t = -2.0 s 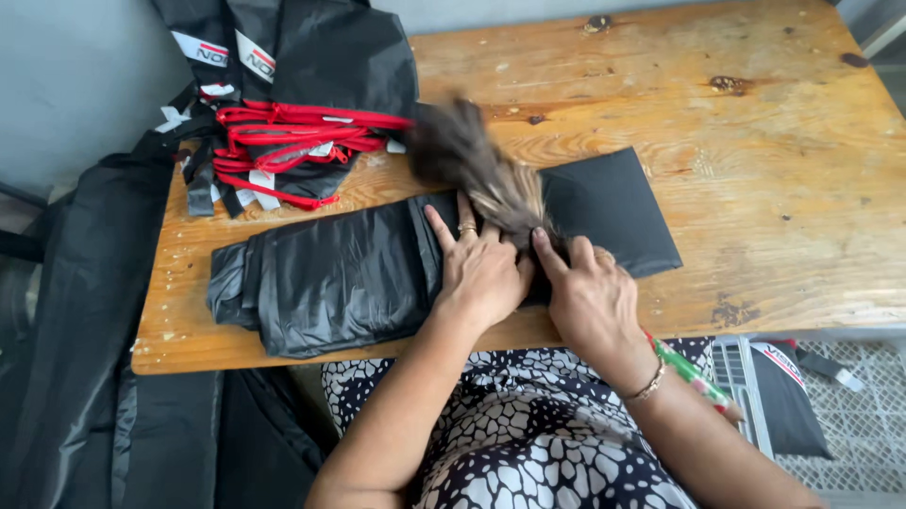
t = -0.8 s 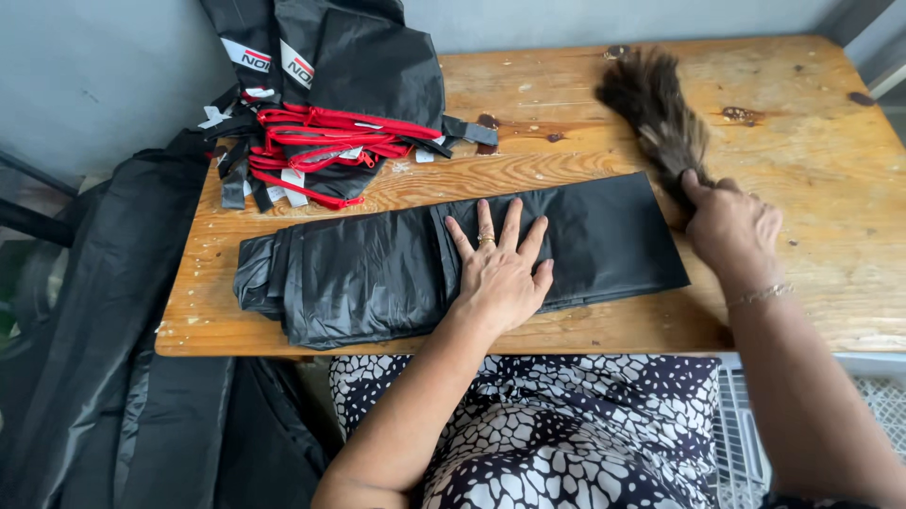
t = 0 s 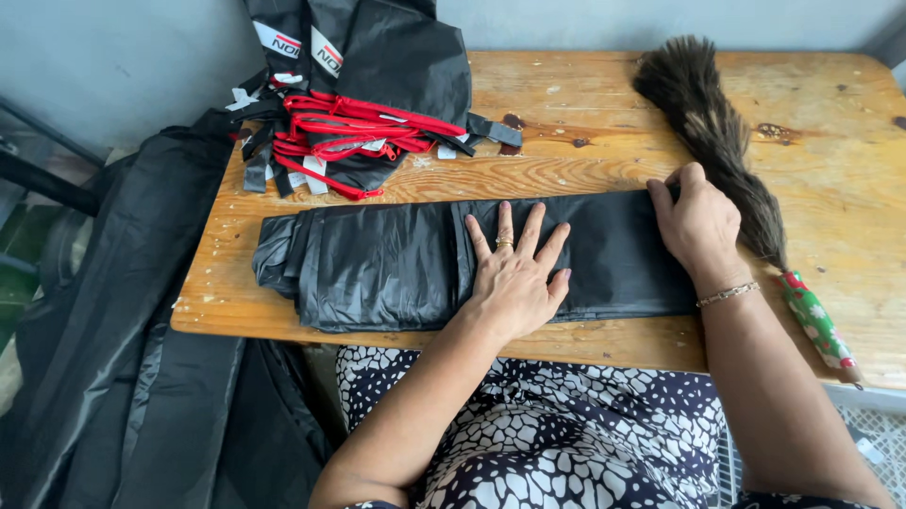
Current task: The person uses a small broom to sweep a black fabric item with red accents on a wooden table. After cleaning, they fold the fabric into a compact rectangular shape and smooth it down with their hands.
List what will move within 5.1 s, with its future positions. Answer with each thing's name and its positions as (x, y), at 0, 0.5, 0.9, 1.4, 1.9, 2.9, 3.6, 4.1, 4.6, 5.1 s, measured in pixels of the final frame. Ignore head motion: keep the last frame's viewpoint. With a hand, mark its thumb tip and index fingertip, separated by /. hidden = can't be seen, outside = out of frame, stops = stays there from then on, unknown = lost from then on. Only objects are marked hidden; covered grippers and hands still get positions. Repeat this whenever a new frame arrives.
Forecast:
folded black fabric cover: (481, 263) (481, 263) (481, 263) (485, 270) (485, 257) (498, 265) (586, 240) (620, 251) (593, 244) (612, 226)
left hand: (567, 272)/(566, 225) (529, 258)/(528, 218) (478, 260)/(482, 220) (469, 293)/(471, 265) (495, 289)/(476, 286) (450, 263)/(412, 245) (548, 283)/(545, 268) (584, 299)/(594, 265) (506, 225)/(483, 202) (557, 266)/(551, 248)
right hand: (653, 183)/(672, 188) (632, 205)/(666, 178) (483, 316)/(485, 248) (478, 321)/(468, 270) (504, 273)/(498, 253) (496, 320)/(523, 254) (530, 336)/(544, 311) (527, 334)/(551, 330) (508, 339)/(534, 248) (496, 347)/(500, 274)

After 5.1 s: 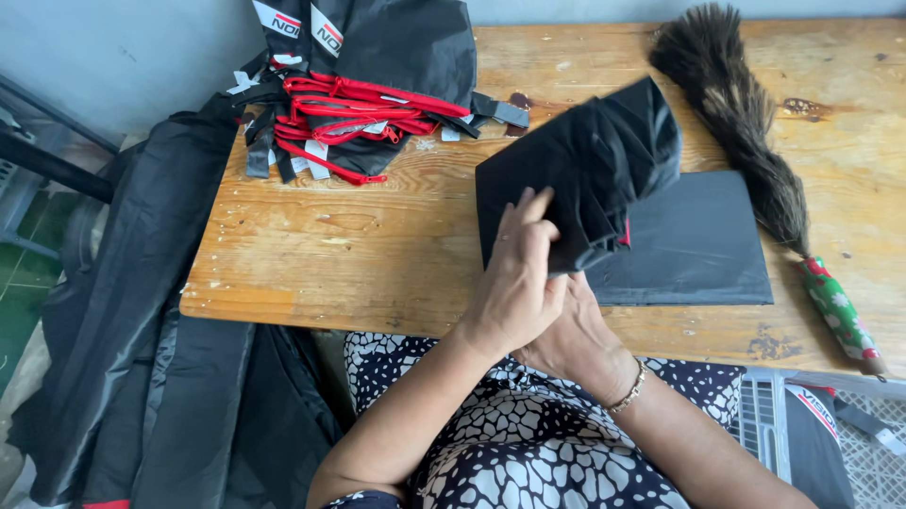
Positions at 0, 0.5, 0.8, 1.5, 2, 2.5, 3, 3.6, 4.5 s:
folded black fabric cover: (616, 219) (631, 234) (636, 235) (623, 237) (626, 249) stops
left hand: (562, 258)/(556, 239) (611, 265)/(616, 246) (613, 271)/(613, 244) (617, 300)/(621, 263) (606, 275)/(617, 236) (571, 233)/(594, 204) (568, 201)/(539, 189) (557, 218)/(527, 200) (614, 261)/(563, 223)
right hand: (501, 339)/(505, 265) (517, 346)/(523, 279) (530, 349)/(537, 286) (532, 354)/(554, 320) (648, 274)/(678, 242) (632, 251)/(684, 208) (644, 248)/(678, 205) (617, 331)/(637, 347) (535, 395)/(550, 344)

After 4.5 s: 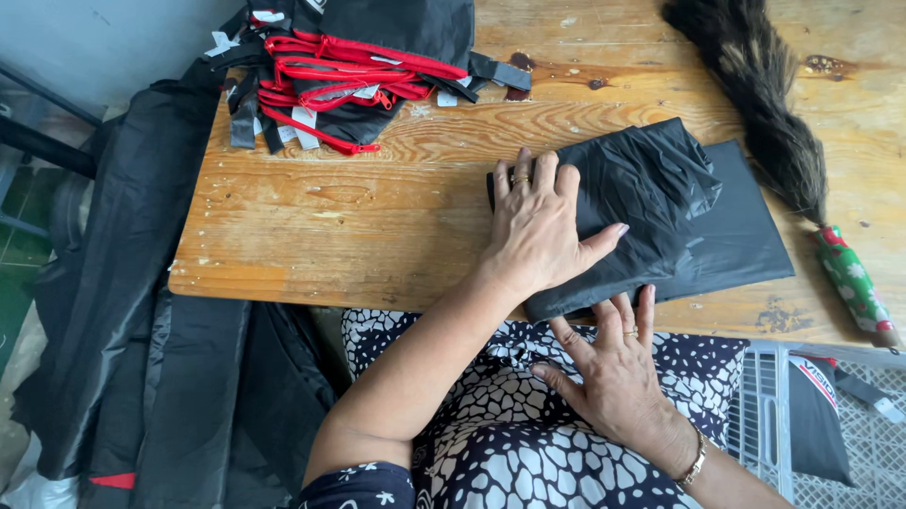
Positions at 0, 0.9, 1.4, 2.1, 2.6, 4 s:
folded black fabric cover: (637, 221) (645, 220) (642, 225) (634, 228) (640, 244) (609, 232)
left hand: (623, 228)/(568, 188) (621, 255)/(604, 164) (633, 258)/(602, 178) (636, 268)/(605, 176) (610, 286)/(616, 186) (623, 318)/(611, 195)
right hand: (536, 368)/(552, 316) (597, 274)/(618, 199) (630, 233)/(656, 179) (698, 199)/(778, 152) (730, 226)/(755, 218) (667, 207)/(692, 169)

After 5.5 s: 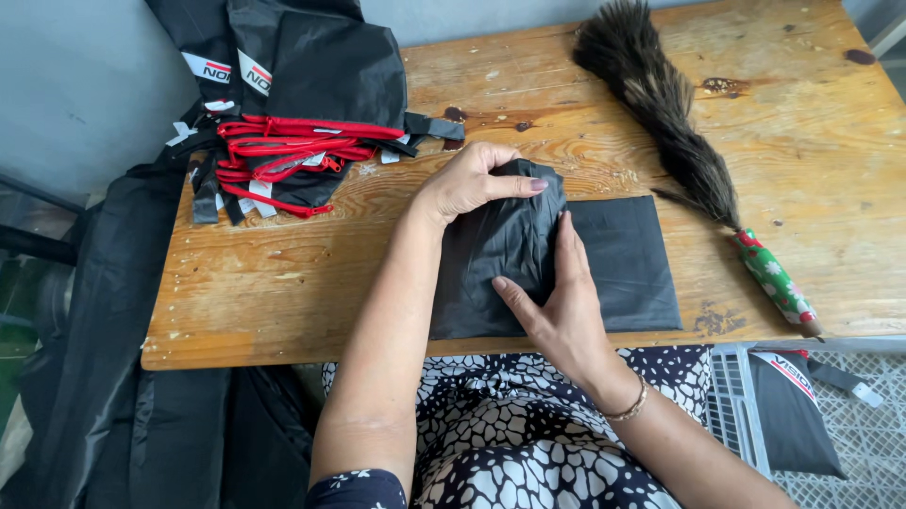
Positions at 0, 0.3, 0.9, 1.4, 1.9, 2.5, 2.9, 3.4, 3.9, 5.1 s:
left hand: (555, 199)/(542, 193) (544, 190)/(533, 186) (564, 203)/(543, 195) (576, 210)/(547, 191) (579, 196)/(549, 183) (571, 191)/(536, 178) (568, 205)/(530, 202) (542, 204)/(506, 203) (539, 187)/(507, 178) (539, 262)/(530, 205)
right hand: (496, 281)/(567, 208) (483, 279)/(500, 234) (531, 318)/(567, 313) (542, 308)/(577, 330) (532, 334)/(533, 286) (542, 335)/(538, 288) (531, 346)/(529, 290) (525, 345)/(527, 291) (507, 346)/(498, 299) (644, 280)/(690, 236)

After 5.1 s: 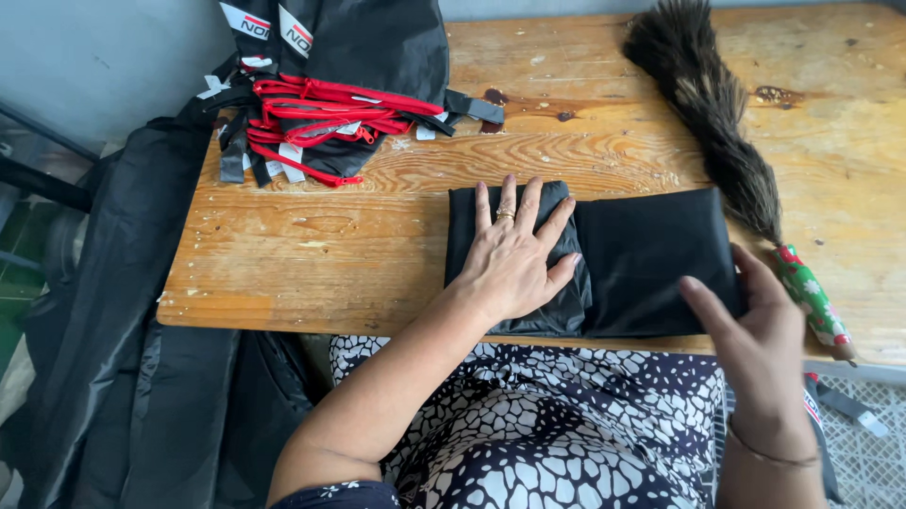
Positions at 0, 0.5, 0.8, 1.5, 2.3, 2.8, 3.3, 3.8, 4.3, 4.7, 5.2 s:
folded black fabric cover: (589, 262) (589, 251) (549, 249) (522, 245) (519, 249) (526, 252) (567, 247) (569, 242) (572, 234) (576, 224) (553, 233)
left hand: (576, 254)/(572, 195) (577, 253)/(572, 191) (569, 259)/(557, 188) (524, 217)/(522, 154) (494, 207)/(440, 212) (494, 227)/(467, 200) (524, 283)/(489, 220) (525, 292)/(516, 232) (516, 263)/(503, 224) (529, 177)/(484, 128) (513, 159)/(505, 151)
right hand: (686, 283)/(737, 243) (610, 300)/(621, 267) (570, 296)/(579, 259) (540, 314)/(515, 271) (513, 316)/(492, 271) (545, 280)/(594, 207) (568, 300)/(612, 194) (592, 285)/(625, 221) (589, 268)/(643, 232) (629, 185)/(657, 190) (571, 180)/(602, 146)

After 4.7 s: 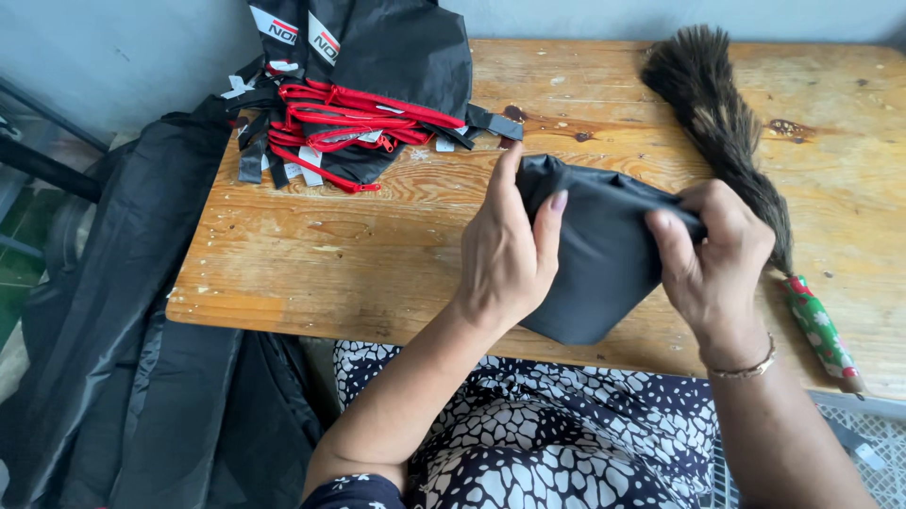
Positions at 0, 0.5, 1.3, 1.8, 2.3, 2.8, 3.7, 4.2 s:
folded black fabric cover: (597, 247) (567, 253) (566, 246) (617, 217) (576, 288) (584, 265) (574, 230) (581, 162)
left hand: (555, 199)/(513, 149) (532, 178)/(523, 169) (519, 189)/(503, 164) (613, 203)/(580, 122) (603, 287)/(574, 214) (551, 188)/(515, 205) (603, 247)/(600, 150) (577, 211)/(545, 131)
right hand: (651, 213)/(677, 219) (588, 202)/(620, 171) (611, 304)/(581, 274) (664, 270)/(718, 202) (628, 278)/(638, 236) (635, 218)/(641, 212) (594, 269)/(624, 235) (580, 213)/(596, 189)

